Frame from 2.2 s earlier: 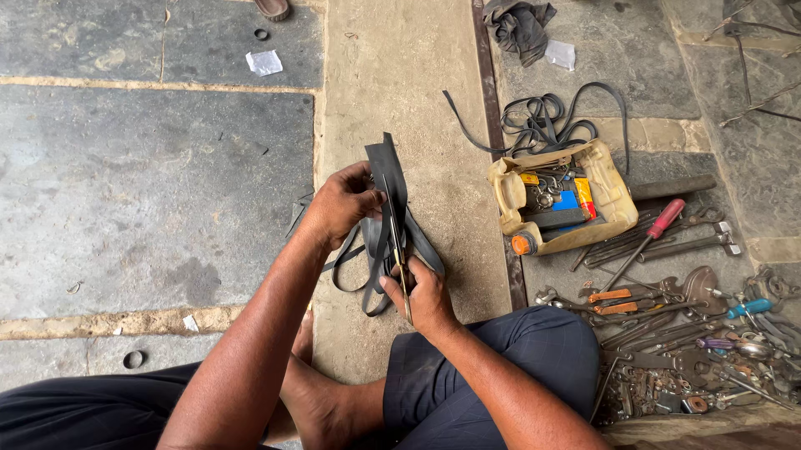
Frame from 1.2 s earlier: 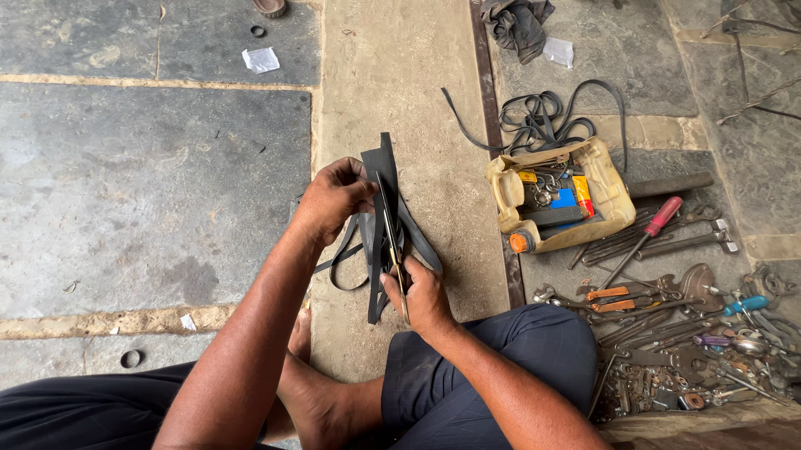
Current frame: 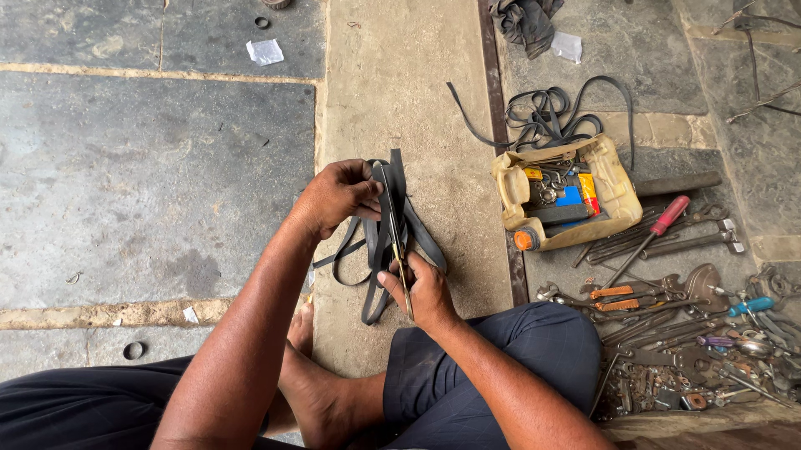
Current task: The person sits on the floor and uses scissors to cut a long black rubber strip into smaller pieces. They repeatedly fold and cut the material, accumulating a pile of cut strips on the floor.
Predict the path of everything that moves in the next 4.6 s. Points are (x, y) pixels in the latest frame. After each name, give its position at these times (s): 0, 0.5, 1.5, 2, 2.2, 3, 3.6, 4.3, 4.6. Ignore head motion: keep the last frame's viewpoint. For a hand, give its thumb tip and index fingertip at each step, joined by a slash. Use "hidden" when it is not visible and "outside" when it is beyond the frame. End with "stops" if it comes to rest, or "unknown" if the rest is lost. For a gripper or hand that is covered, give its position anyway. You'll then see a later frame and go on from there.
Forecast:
brass-handled scissors: (397, 250) (396, 254) (400, 252) (463, 221) (465, 234) (493, 240) stops
wide black rubber strip: (393, 202) (392, 207) (397, 215) (388, 232) (393, 229) (390, 238) stops
narrow black rubber strip: (365, 269) (362, 270) (366, 271) (374, 261) (386, 256) (319, 143) (522, 245) (473, 239) (446, 237)
left hand: (378, 184)/(378, 191) (371, 175)/(372, 180) (381, 188)/(383, 190) (375, 183)/(376, 189) (386, 190)/(386, 194) (178, 74)/(166, 67) (439, 279)/(432, 271) (400, 166)/(406, 176) (327, 140)/(332, 152)
right hand: (380, 275)/(394, 272) (384, 277)/(394, 275) (386, 275)/(399, 279) (439, 250)/(466, 241) (453, 264)/(480, 247) (461, 222)/(468, 226) (632, 214)/(645, 197) (392, 275)/(389, 260) (418, 243)/(402, 264)

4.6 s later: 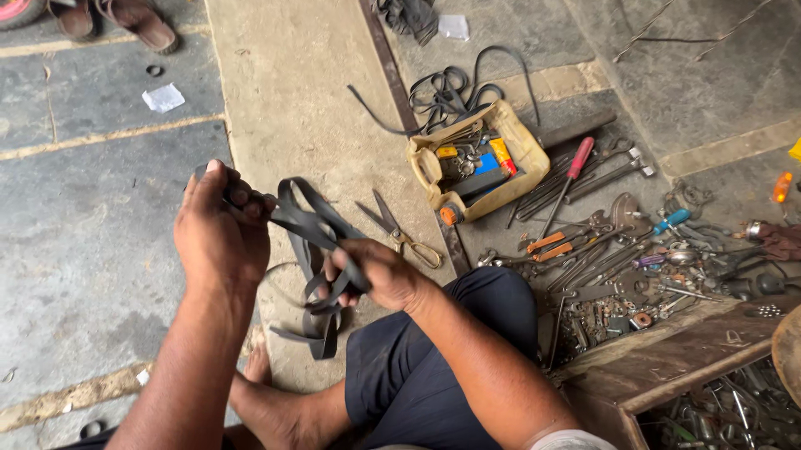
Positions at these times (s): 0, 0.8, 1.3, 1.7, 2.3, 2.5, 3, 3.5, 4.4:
wide black rubber strip: (313, 269) (313, 269) (313, 269) (313, 269) (326, 235) (322, 221) (297, 244) (324, 228) (328, 243)
narrow black rubber strip: (328, 244) (421, 183) (414, 142) (410, 111) stops
left hand: (215, 168)/(224, 180) (272, 327)/(271, 309) (292, 380)/(294, 345) (298, 373)/(302, 362) (314, 310)/(307, 277) (301, 280)/(292, 235) (319, 287)/(299, 251) (357, 328)/(369, 326) (306, 229)/(336, 245)
right hand: (338, 252)/(331, 275) (345, 249)/(354, 234) (294, 364)/(293, 331) (397, 248)/(400, 211) (389, 223)/(376, 208) (374, 217)/(356, 194) (336, 230)/(313, 199) (357, 197)/(345, 150) (334, 224)/(323, 227)

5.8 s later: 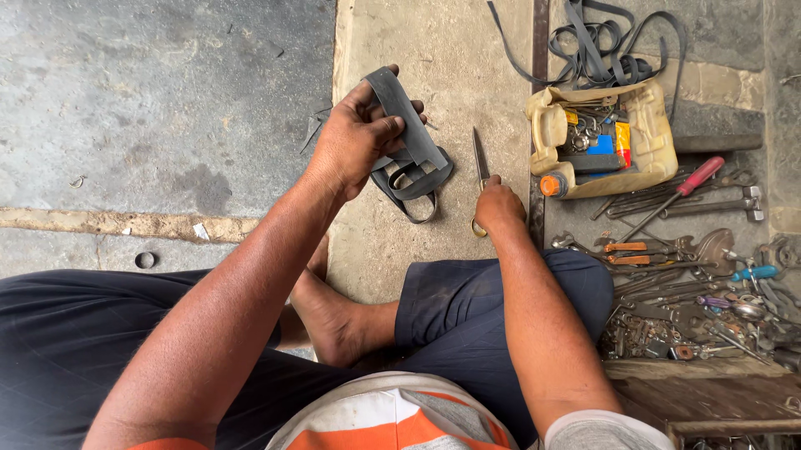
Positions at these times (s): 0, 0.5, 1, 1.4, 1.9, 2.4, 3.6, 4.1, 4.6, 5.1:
brass-handled scissors: (483, 181) (497, 178) (497, 178) (497, 178) (497, 178) (497, 178) (508, 169) (477, 156) (419, 190) (381, 184)
wide black rubber strip: (405, 131) (391, 143) (391, 145) (427, 144) (420, 168) (393, 148) (408, 143) (390, 129) (383, 144) (371, 138)
left hand: (396, 119)/(395, 68) (386, 10)/outside (425, 50)/(420, 46) (420, 180)/(414, 160) (424, 188)/(435, 188) (388, 148)/(393, 136) (376, 121)/(378, 101) (356, 111)/(357, 95) (328, 101)/(320, 88) (353, 122)/(355, 95)
right hand: (490, 201)/(499, 185) (433, 217)/(422, 198) (404, 190)/(406, 180) (449, 127)/(448, 131) (466, 111)/(447, 124) (402, 177)/(397, 171) (486, 203)/(497, 194) (427, 199)/(439, 185) (375, 248)/(385, 226) (370, 234)/(382, 218)

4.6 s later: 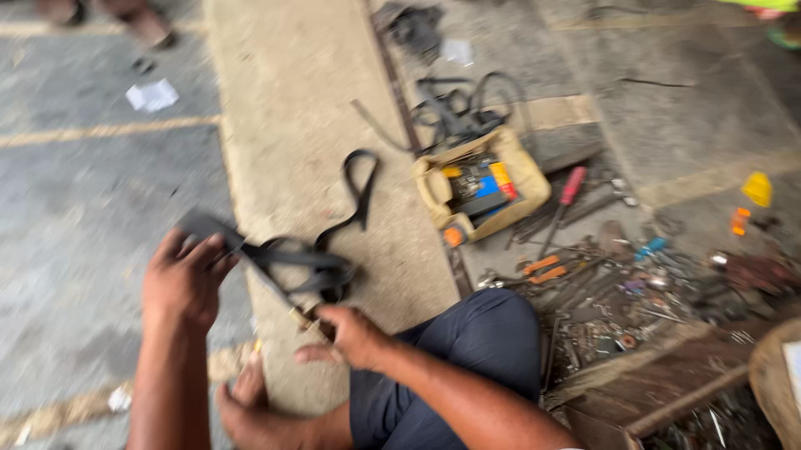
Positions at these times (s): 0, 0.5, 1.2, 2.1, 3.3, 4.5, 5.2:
brass-handled scissors: (298, 312) (269, 317) (257, 324) stops
wide black rubber strip: (282, 256) (267, 256) (266, 256) (267, 256) (264, 255) (271, 255) (271, 252)
left hand: (215, 237)/(205, 227) (244, 248)/(241, 223) (249, 252)/(247, 223) (253, 253)/(249, 224) (253, 256)/(246, 219) (252, 252)/(255, 227) (256, 253)/(254, 221)
right hand: (299, 360)/(307, 332) (291, 348)/(301, 325) (287, 346)/(302, 322) (291, 342)/(305, 324) (291, 344)/(306, 327) (296, 336)/(310, 326) (292, 336)/(306, 327)

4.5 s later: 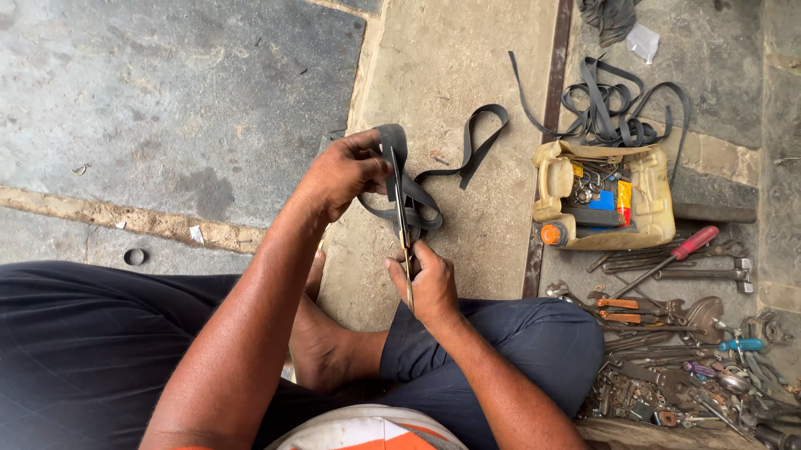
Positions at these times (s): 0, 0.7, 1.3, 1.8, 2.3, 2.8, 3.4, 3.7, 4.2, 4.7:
left hand: (385, 167)/(394, 144) (389, 170)/(397, 139) (391, 177)/(398, 133) (393, 184)/(399, 139) (393, 178)/(396, 132) (385, 166)/(391, 126) (385, 166)/(390, 130) (398, 189)/(406, 144) (385, 171)/(396, 134) (388, 171)/(396, 137)

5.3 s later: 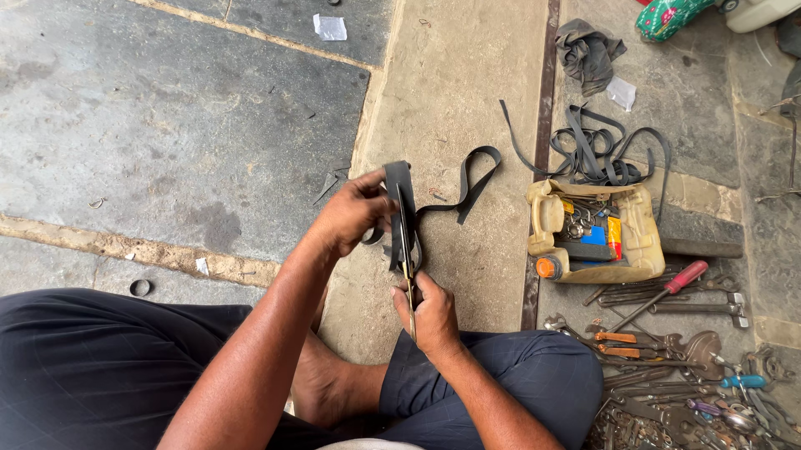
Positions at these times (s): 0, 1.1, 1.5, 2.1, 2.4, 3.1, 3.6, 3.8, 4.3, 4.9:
left hand: (392, 207)/(396, 173) (402, 217)/(406, 175) (396, 214)/(408, 178) (393, 205)/(405, 180) (399, 217)/(409, 183) (395, 210)/(401, 177) (397, 214)/(405, 187) (390, 200)/(397, 179) (396, 211)/(401, 181) (398, 215)/(407, 186)

